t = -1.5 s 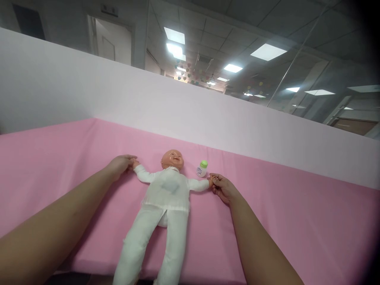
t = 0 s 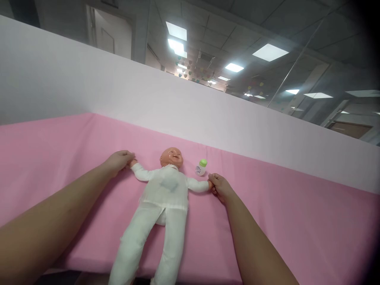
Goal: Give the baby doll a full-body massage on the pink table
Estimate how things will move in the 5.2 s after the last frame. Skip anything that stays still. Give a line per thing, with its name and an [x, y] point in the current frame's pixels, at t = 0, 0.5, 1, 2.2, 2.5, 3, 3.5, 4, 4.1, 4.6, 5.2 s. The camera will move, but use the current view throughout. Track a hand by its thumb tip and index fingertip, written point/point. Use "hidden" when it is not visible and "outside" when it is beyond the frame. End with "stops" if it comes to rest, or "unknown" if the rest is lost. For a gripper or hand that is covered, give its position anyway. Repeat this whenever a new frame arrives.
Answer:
left hand: [137, 156]/[134, 158] [135, 160]/[135, 156] [138, 157]/[134, 158] [142, 167]/[142, 165] [144, 160]/[138, 158] [152, 187]/[164, 180] [145, 161]/[140, 163] [150, 177]/[153, 172] [151, 190]/[158, 182] [148, 159]/[144, 162] [149, 175]/[155, 167]
right hand: [209, 174]/[211, 181] [211, 177]/[209, 175] [208, 178]/[213, 181] [204, 178]/[204, 178] [205, 174]/[207, 172] [184, 194]/[176, 185] [207, 173]/[207, 174] [190, 184]/[190, 176] [181, 197]/[180, 187] [202, 171]/[203, 168] [192, 180]/[194, 170]

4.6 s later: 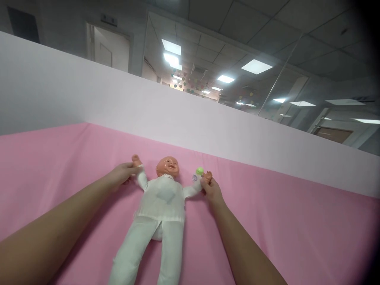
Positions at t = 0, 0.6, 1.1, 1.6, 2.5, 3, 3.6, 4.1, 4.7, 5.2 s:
left hand: [144, 169]/[140, 172] [145, 186]/[152, 178] [150, 180]/[152, 177] [143, 173]/[141, 171] [146, 171]/[142, 174] [145, 175]/[146, 172] [156, 188]/[155, 185] unknown
right hand: [200, 179]/[200, 177] [190, 190]/[191, 179] [189, 187]/[190, 178] unknown

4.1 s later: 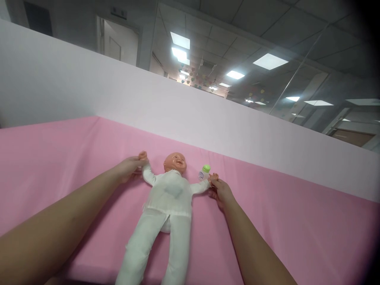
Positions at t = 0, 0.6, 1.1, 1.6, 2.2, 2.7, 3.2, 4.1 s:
baby doll in white clothes: [170, 196] [169, 199] [171, 197] [170, 196] [170, 198] [170, 196] [171, 196] [183, 201]
right hand: [210, 178]/[208, 176] [182, 203]/[179, 189] [207, 175]/[205, 173] [204, 178]/[203, 173] [188, 193]/[186, 184] [212, 175]/[210, 175] [209, 176]/[210, 176] [212, 175]/[212, 177]

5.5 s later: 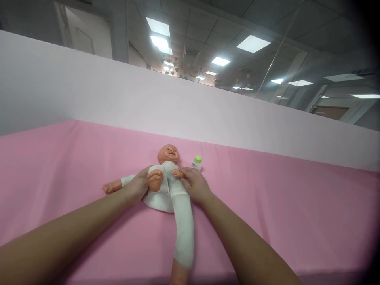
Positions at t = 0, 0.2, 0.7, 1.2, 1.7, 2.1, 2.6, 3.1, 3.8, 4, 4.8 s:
right hand: [183, 179]/[178, 170] [185, 176]/[183, 166] [208, 167]/[212, 165] [207, 166]/[213, 165] [186, 175]/[178, 169] [187, 175]/[180, 169] [186, 172]/[192, 161] [204, 169]/[210, 167] [184, 176]/[180, 168] [197, 167]/[200, 158] [186, 172]/[185, 166]

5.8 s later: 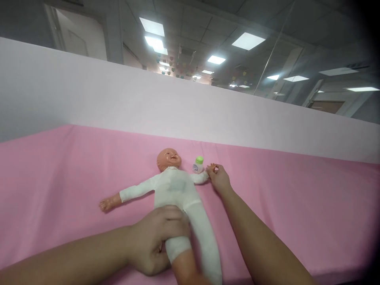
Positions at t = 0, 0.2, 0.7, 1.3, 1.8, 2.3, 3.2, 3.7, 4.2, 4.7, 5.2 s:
baby doll in white clothes: [175, 194] [175, 194] [174, 194] [174, 193] [174, 194] [174, 194] [174, 193] [173, 193] [170, 193] [166, 191] [171, 191]
left hand: [179, 257]/[194, 245] [171, 220]/[181, 207] [170, 210]/[177, 195] [176, 255]/[194, 241] [166, 200]/[171, 190] [182, 273]/[200, 258] [168, 209]/[177, 193] [180, 270]/[202, 254] [170, 201]/[161, 204] [162, 183]/[148, 193] [157, 185]/[146, 170]
right hand: [207, 168]/[211, 165] [197, 170]/[197, 162] [195, 172]/[196, 163] [208, 169]/[214, 165] [187, 180]/[184, 173] [211, 168]/[216, 166] [192, 174]/[192, 167] [210, 172]/[215, 166] [181, 186]/[176, 184] [188, 203]/[173, 190] [164, 264]/[154, 266]

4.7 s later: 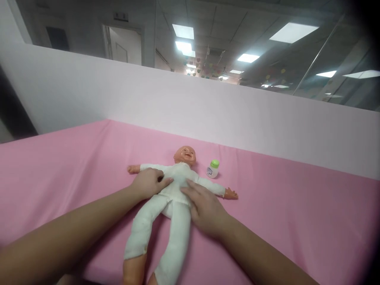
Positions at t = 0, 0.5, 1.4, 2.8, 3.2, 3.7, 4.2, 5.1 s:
left hand: [173, 180]/[159, 186] [168, 180]/[161, 164] [171, 174]/[174, 162] [161, 160]/[159, 158] [157, 156]/[155, 154] [175, 178]/[184, 167] [155, 157]/[153, 158] [177, 174]/[182, 164]
right hand: [196, 205]/[183, 188] [163, 260]/[153, 259] [177, 228]/[171, 209] [164, 273]/[173, 238] outside/[162, 272] [188, 204]/[187, 186] outside/[166, 270] [189, 200]/[185, 188]

